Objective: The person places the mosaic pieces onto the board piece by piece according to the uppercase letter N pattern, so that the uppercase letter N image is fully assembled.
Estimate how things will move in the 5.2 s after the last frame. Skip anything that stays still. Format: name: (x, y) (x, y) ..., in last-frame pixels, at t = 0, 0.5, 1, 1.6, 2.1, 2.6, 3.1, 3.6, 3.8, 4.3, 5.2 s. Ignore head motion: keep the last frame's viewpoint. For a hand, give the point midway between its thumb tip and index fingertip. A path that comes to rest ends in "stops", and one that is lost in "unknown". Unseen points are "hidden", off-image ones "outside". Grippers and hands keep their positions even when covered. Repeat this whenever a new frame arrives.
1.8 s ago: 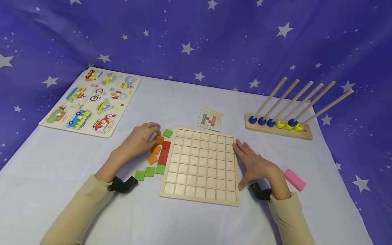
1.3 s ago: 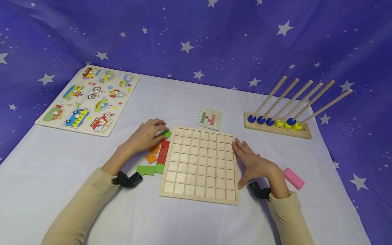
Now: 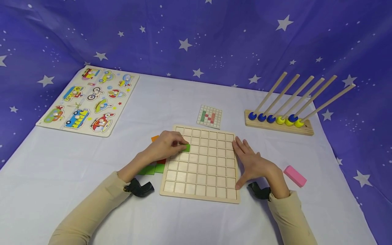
green square tile: (150, 170) (150, 170) (150, 170) (150, 170) (151, 178) (153, 163) (151, 158) (152, 154) (154, 153) (170, 150) (185, 157)
orange square tile: (155, 149) (155, 149) (155, 149) (155, 149) (147, 162) hidden hidden hidden hidden hidden (144, 142)
orange square tile: (151, 158) (151, 158) (151, 158) (151, 158) (150, 169) (150, 155) hidden hidden hidden hidden (147, 148)
left hand: (186, 148) (186, 148) (187, 148) (160, 144) (150, 174) (155, 161) (152, 162) (154, 159) (155, 157) (171, 150) (186, 157)

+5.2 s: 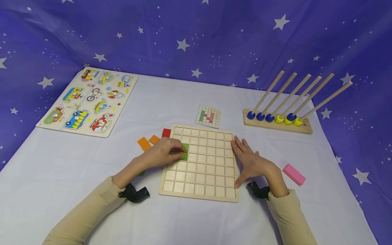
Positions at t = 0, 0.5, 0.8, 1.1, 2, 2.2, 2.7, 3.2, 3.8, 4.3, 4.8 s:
green square tile: (141, 173) (141, 173) (141, 173) (141, 173) (141, 173) (141, 173) (142, 168) (152, 154) (162, 150) (183, 162) (183, 167)
left hand: (185, 157) (185, 157) (186, 155) (185, 154) (168, 157) (154, 159) (140, 167) (149, 155) (160, 152) (181, 164) (181, 171)

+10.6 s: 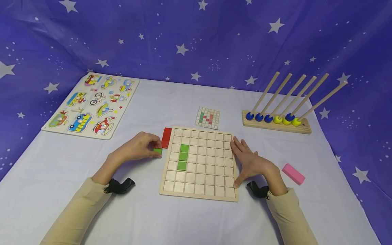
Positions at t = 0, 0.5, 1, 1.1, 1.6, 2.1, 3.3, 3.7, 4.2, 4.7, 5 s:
green square tile: (158, 151) (158, 147) (158, 147) (158, 147) (159, 147) (161, 148) (181, 177) stops
left hand: (158, 155) (159, 151) (159, 151) (159, 151) (159, 150) (161, 149) (181, 177) (180, 178) (180, 177) (151, 141) (143, 139)

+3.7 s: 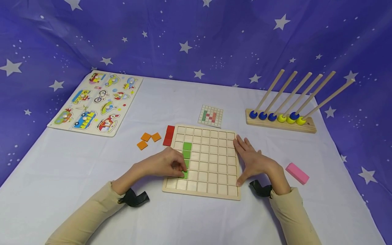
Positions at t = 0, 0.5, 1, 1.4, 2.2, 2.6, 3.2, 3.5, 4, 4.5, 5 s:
red square tile: (167, 142) (167, 142) (167, 142) (167, 142) (167, 142) (167, 142) (164, 145) (163, 146) (163, 147) (171, 138) (195, 149)
left hand: (183, 176) (182, 175) (154, 139) (146, 137) (153, 141) (160, 140) (159, 139) (160, 139) (163, 149) (171, 141) (194, 149)

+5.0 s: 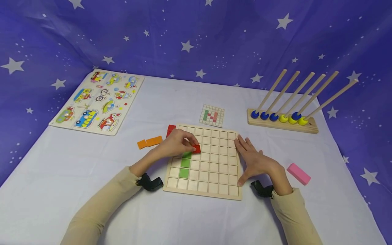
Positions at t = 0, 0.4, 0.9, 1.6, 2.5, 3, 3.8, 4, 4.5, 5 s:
red square tile: (171, 128) (171, 128) (171, 128) (171, 128) (171, 128) (171, 128) (171, 128) (172, 129) (169, 125) (199, 150)
left hand: (195, 149) (196, 155) (197, 156) (197, 155) (184, 155) (189, 156) (180, 133) (171, 129) (170, 126) (198, 149)

